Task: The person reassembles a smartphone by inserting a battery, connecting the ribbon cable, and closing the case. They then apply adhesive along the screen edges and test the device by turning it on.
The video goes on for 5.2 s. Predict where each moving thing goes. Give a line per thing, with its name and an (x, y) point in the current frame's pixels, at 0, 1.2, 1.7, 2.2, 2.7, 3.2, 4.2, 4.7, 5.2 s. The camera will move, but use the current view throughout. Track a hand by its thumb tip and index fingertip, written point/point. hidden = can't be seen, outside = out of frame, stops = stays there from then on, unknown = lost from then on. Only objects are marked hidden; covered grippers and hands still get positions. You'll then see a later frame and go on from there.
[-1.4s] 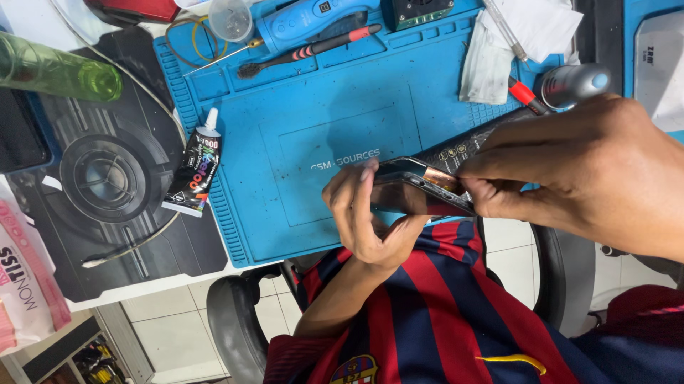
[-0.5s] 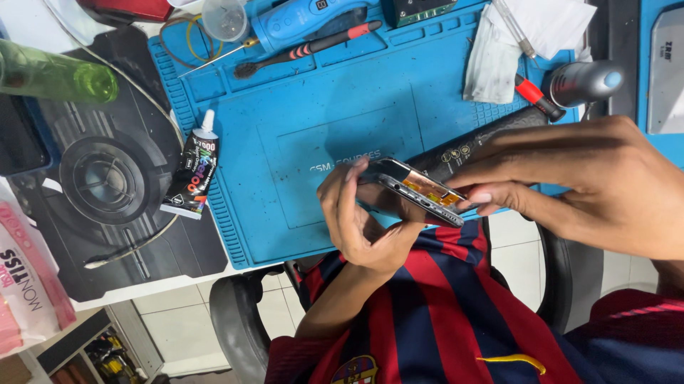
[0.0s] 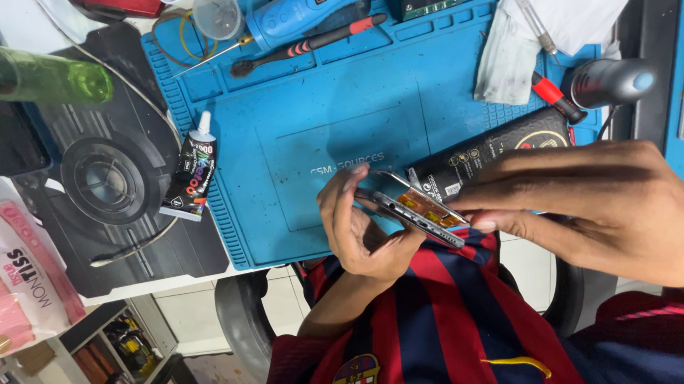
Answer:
black smartphone: (411, 209) (422, 209) (418, 218) (380, 221) (344, 224) (330, 248) (299, 254) (293, 252) (290, 252)
left hand: (422, 198)/(350, 180) (408, 196)/(360, 182) (407, 199)/(369, 193) (432, 258)/(347, 170) (361, 301)/(346, 158) (302, 316)/(276, 159) (273, 322)/(239, 179) (259, 327)/(233, 177) (256, 325)/(231, 178)
right hand: (486, 227)/(462, 198) (468, 170)/(447, 158) (434, 187)/(427, 175) (432, 230)/(418, 138) (378, 286)/(361, 221) (368, 311)/(330, 253) (341, 306)/(289, 259) (339, 301)/(286, 257) (336, 298)/(282, 253)

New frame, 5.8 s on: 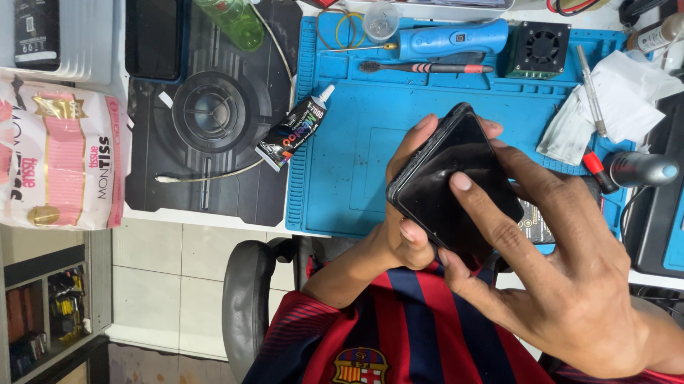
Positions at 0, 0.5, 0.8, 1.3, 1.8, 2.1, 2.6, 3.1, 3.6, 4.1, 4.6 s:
black smartphone: (454, 185) (455, 184) (455, 185) (455, 185) (451, 187) (448, 187) (447, 183) (447, 178) (448, 178) (456, 200) (442, 191)
left hand: (406, 234)/(427, 117) (407, 235)/(428, 119) (410, 235)/(432, 120) (409, 241)/(435, 122) (409, 239)/(433, 127) (406, 239)/(432, 127) (408, 238)/(433, 125) (410, 229)/(433, 117) (417, 188)/(453, 125) (417, 192)/(432, 190) (439, 166)/(424, 150)
right hand: (447, 247)/(461, 178) (448, 247)/(462, 180) (444, 248)/(458, 177) (445, 249)/(453, 178) (442, 247)/(448, 177) (438, 247)/(446, 178) (437, 245)/(447, 177) (437, 241)/(443, 171) (465, 211)/(463, 162) (472, 172)/(481, 145) (461, 169)/(469, 151)

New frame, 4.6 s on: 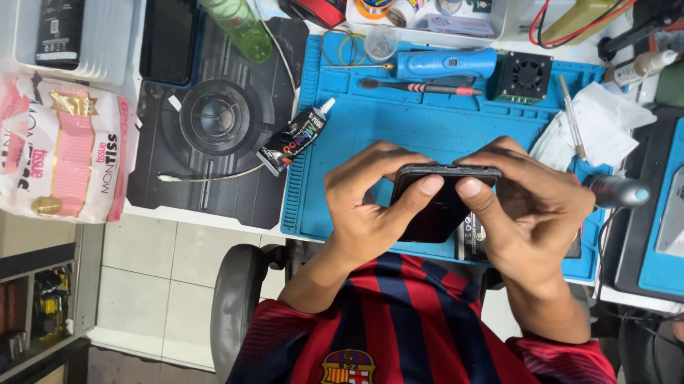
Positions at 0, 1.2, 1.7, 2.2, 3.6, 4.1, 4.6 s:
black smartphone: (440, 201) (318, 256) (310, 289) (343, 253) (536, 211) (503, 185) (501, 185)
left hand: (438, 177)/(425, 162) (288, 240)/(284, 225) (262, 255)/(272, 248) (306, 217)/(304, 205) (538, 191)/(547, 163) (502, 172)/(502, 155) (496, 167)/(506, 150)
right hand: (459, 180)/(467, 165) (308, 216)/(305, 200) (293, 243)/(293, 231) (356, 190)/(352, 181) (580, 233)/(601, 187) (527, 176)/(539, 164) (532, 173)/(533, 164)

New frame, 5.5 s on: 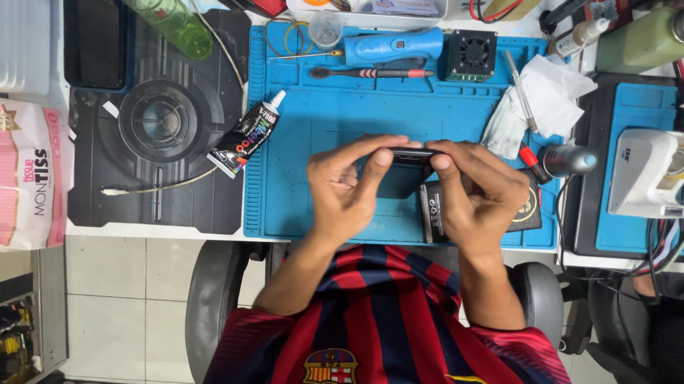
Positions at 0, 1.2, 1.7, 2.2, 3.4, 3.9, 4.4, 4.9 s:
black smartphone: (406, 171) (398, 156) (400, 157) (402, 163) (400, 183) (431, 163) (549, 243) (568, 264)
left hand: (393, 150)/(401, 135) (364, 184)/(393, 103) (364, 195)/(398, 114) (379, 146)/(389, 121) (345, 196)/(413, 160) (393, 155)/(446, 148) (528, 249)/(570, 214) (543, 270)/(589, 231)
right hand: (436, 150)/(437, 140) (411, 188)/(440, 104) (409, 197)/(443, 113) (432, 138)/(441, 124) (409, 210)/(460, 108) (420, 150)/(528, 67) (558, 227)/outside (576, 252)/outside

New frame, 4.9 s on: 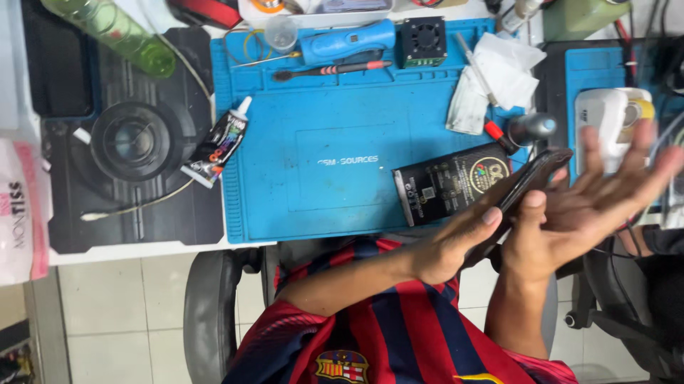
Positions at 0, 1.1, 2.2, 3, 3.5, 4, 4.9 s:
black smartphone: (518, 205) (562, 221) (315, 168) (319, 148) (271, 135) (266, 129) (294, 134)
black box with gold OG logo: (453, 183) (453, 183) (453, 183) (453, 183) (453, 183) (453, 183) (499, 72)
folded stained white wipe: (468, 103) (468, 103) (468, 103) (468, 103) (472, 73) (456, 94) (456, 94)
left hand: (494, 213)/(533, 174) (537, 250)/(571, 204) (285, 193)/(325, 145) (288, 162)/(330, 121) (250, 136)/(269, 97) (282, 138)/(265, 100) (300, 135)/(296, 116)
right hand: (521, 192)/(662, 164) (547, 238)/outside (313, 204)/(405, 116) (323, 197)/(401, 112) (510, 92)/(498, 83) (449, 162)/(443, 119) (526, 59)/(541, 43)

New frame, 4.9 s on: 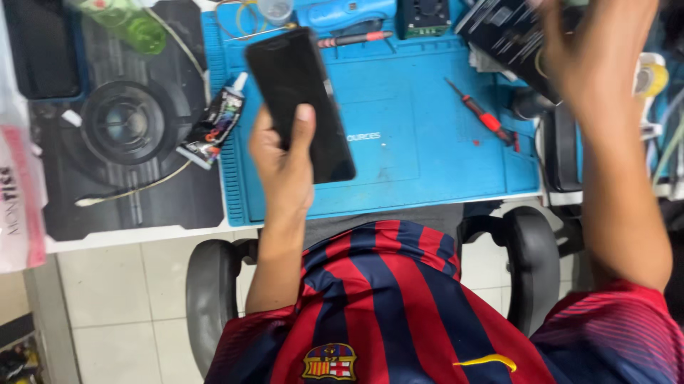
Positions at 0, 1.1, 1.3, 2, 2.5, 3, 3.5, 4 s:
black smartphone: (301, 107) (372, 172) (375, 157) (405, 160) (400, 152) (409, 141) (402, 130) (402, 136)
left hand: (307, 108)/(303, 88) (368, 151)/(353, 123) (366, 138)/(358, 122) (391, 155)/(386, 147) (393, 153)/(388, 142) (386, 140)/(394, 127) (383, 132)/(383, 112) (389, 140)/(384, 123)
right hand: (550, 21)/(568, 2) (384, 154)/(387, 136) (388, 147)/(412, 111) (431, 155)/(425, 141) (435, 148)/(422, 137) (444, 140)/(427, 130) (434, 126)/(433, 114) (429, 129)/(425, 119)

